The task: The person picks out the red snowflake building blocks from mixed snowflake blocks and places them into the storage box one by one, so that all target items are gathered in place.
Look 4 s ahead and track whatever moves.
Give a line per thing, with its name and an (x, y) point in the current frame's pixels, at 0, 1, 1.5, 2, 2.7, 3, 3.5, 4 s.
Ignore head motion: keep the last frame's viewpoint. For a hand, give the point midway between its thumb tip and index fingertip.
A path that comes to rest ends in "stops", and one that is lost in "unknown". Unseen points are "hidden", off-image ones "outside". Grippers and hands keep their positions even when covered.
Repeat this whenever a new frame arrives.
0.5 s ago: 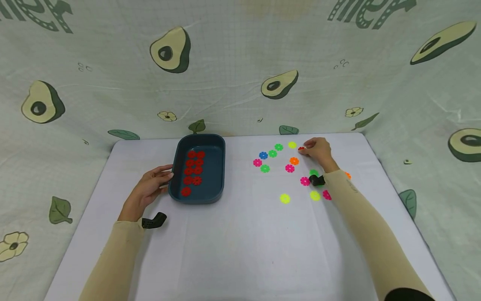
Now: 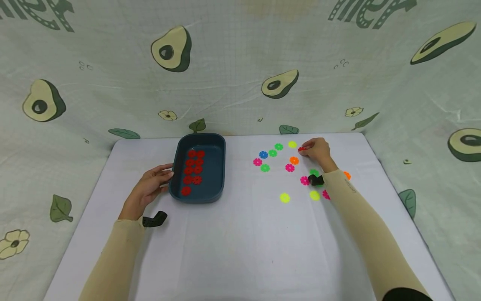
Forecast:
red snowflake block: (302, 150) (284, 157) (257, 161) (235, 166) (209, 175) (204, 179) (199, 183) (198, 185)
right hand: (306, 149) (289, 155) (261, 160) (238, 164) (209, 174) (204, 178) (199, 183) (199, 183)

